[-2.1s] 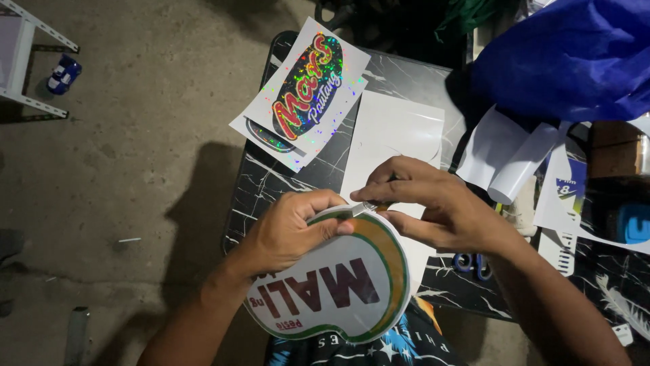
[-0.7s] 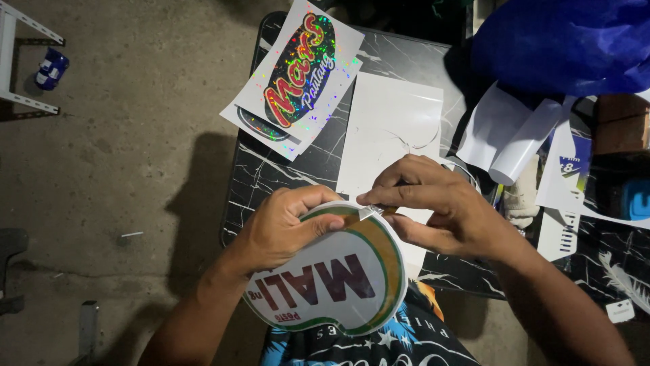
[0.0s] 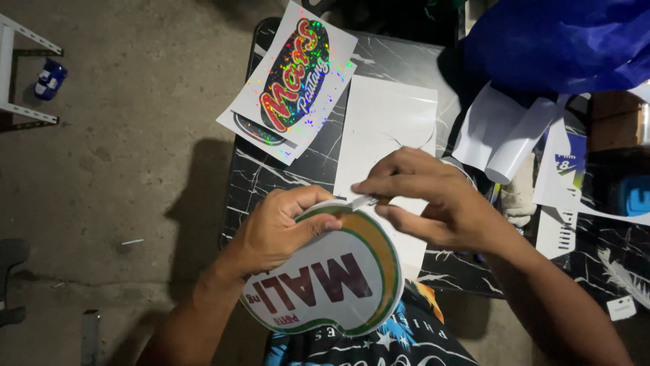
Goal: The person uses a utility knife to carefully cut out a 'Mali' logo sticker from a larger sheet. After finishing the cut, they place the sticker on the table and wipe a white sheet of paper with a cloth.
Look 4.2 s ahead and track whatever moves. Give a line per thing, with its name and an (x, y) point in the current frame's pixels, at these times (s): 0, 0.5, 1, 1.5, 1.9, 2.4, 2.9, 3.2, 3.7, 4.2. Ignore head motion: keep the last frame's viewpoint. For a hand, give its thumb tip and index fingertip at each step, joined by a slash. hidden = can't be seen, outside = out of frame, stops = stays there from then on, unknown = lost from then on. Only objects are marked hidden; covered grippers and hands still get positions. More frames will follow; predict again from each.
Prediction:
yellow and black utility knife: (388, 195) (387, 202) (393, 205) (388, 204) (389, 203) (388, 209) (390, 209) (390, 211) (392, 214) (394, 219)
right hand: (382, 211)/(359, 187) (381, 220)/(356, 201) (386, 226)/(360, 203) (383, 222)/(355, 197) (384, 223)/(357, 196) (382, 226)/(357, 203) (385, 228)/(359, 204) (386, 230)/(361, 205) (387, 232)/(364, 208) (391, 236)/(367, 213)

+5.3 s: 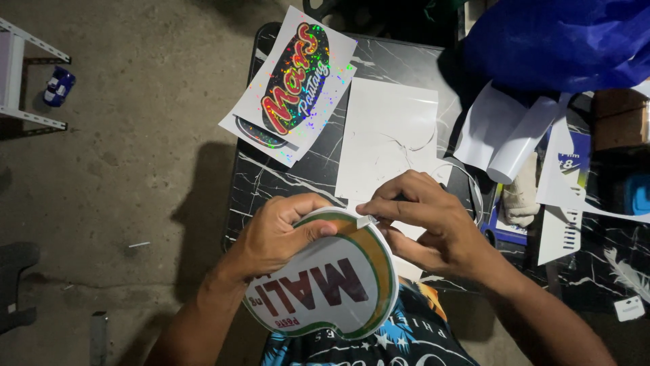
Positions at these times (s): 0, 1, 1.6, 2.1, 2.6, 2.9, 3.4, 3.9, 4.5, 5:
right hand: (385, 236)/(363, 213) (393, 242)/(378, 216) (380, 234)/(356, 210) (389, 242)/(369, 217) (380, 235)/(359, 211) (385, 233)/(360, 207) (384, 235)/(365, 213) (385, 237)/(363, 212) (381, 233)/(365, 206) (385, 238)/(363, 213)

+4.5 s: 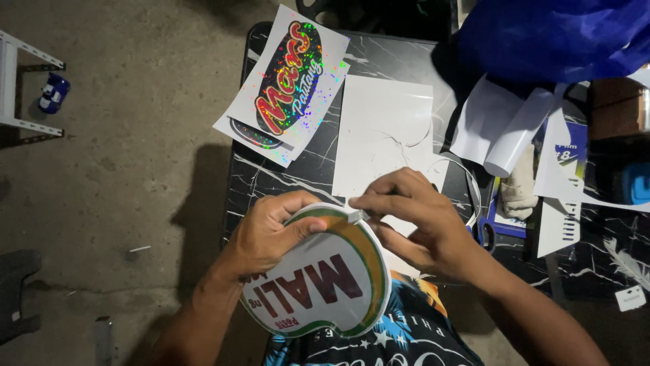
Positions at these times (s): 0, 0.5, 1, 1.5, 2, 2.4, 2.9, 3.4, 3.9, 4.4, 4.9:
yellow and black utility knife: (382, 213) (386, 217) (391, 224) (384, 218) (390, 223) (388, 220) (385, 219) (390, 230) (390, 229) (388, 227) (391, 236)
right hand: (377, 229)/(360, 202) (381, 234)/(358, 209) (382, 238)/(364, 213) (378, 233)/(358, 207) (381, 238)/(361, 211) (378, 237)/(360, 208) (377, 234)/(357, 206) (379, 246)/(363, 217) (380, 244)/(365, 217) (380, 243)/(362, 215) (379, 249)/(366, 222)

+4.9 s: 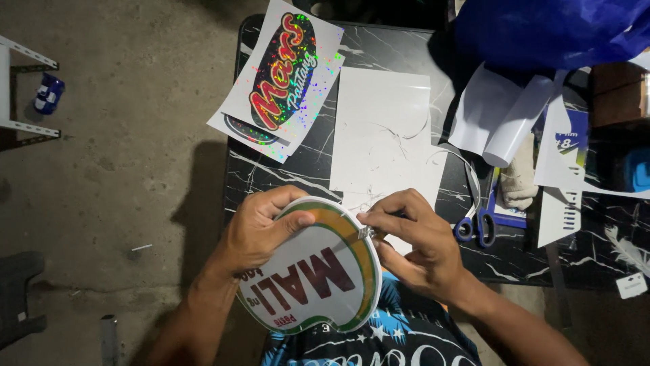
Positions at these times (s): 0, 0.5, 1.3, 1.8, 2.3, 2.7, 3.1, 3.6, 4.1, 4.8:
Mali logo sticker cutout: (308, 266) (302, 266) (295, 275) (304, 277) (310, 279) stops
yellow and black utility knife: (386, 232) (403, 212) (393, 174) (395, 182) (381, 200) (385, 197) (387, 200) (387, 198) (389, 202) (396, 203)
left hand: (313, 218)/(317, 216) (313, 207)/(317, 206) (311, 218)/(319, 194) (332, 229)/(331, 206) (340, 241)/(339, 218) (339, 241)/(342, 221) (340, 243)/(342, 223) (340, 246)/(341, 223) (339, 245)/(344, 226) (338, 242)/(338, 224)
right hand: (374, 245)/(360, 218) (397, 229)/(390, 212) (387, 186)/(386, 162) (389, 206)/(375, 178) (381, 222)/(360, 199) (382, 227)/(360, 206) (384, 232)/(363, 209) (388, 223)/(363, 202) (391, 231)/(367, 210) (398, 229)/(373, 210)

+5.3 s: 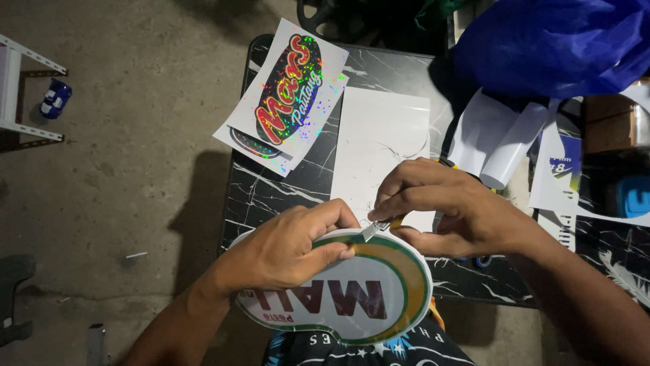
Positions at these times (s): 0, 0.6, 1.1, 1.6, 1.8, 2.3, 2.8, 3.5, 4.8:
Mali logo sticker cutout: (325, 287) (324, 286) (324, 286) (325, 287) (325, 287) (323, 286) (322, 285) (315, 280) (323, 240)
yellow and black utility knife: (401, 216) (406, 216) (407, 220) (402, 220) (402, 221) (401, 221) (406, 223) (426, 244) (467, 205)
left hand: (351, 251)/(352, 236) (350, 252)/(351, 238) (348, 250)/(346, 237) (348, 252)/(350, 239) (348, 252)/(349, 239) (345, 251)/(344, 236) (344, 249)/(343, 237) (330, 236)/(330, 224) (239, 233)/(247, 207)
right hand: (400, 242)/(379, 221) (405, 241)/(381, 220) (403, 243)/(388, 222) (399, 243)/(379, 223) (399, 244)/(379, 222) (398, 244)/(381, 223) (401, 246)/(385, 225) (423, 263)/(410, 243) (434, 206)/(425, 201)

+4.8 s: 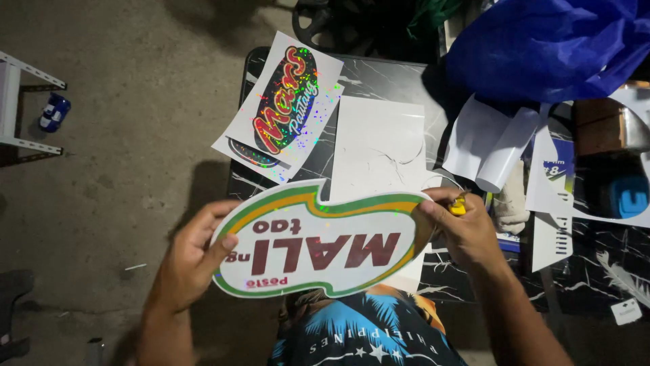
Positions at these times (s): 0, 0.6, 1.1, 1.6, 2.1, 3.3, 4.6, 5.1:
Mali logo sticker cutout: (319, 242) (312, 243) (319, 239) (323, 244) (292, 248) (310, 268) (308, 269) (304, 272)
yellow and black utility knife: (458, 205) (438, 225) (421, 226) (430, 232) (425, 263) (362, 233) (382, 253) (389, 260)
left hand: (237, 236)/(244, 211) (247, 255)/(254, 243) (270, 264)/(278, 245) (273, 271)/(284, 253) (219, 214)/(219, 191) (257, 190)/(267, 174) (249, 197)/(257, 183) (243, 201)/(253, 185)
right hand: (426, 207)/(417, 202) (397, 222)/(414, 190) (383, 215)/(394, 195) (392, 222)/(399, 204) (389, 262)/(381, 241) (349, 253)/(331, 228) (363, 274)/(352, 250) (369, 280)/(358, 256)

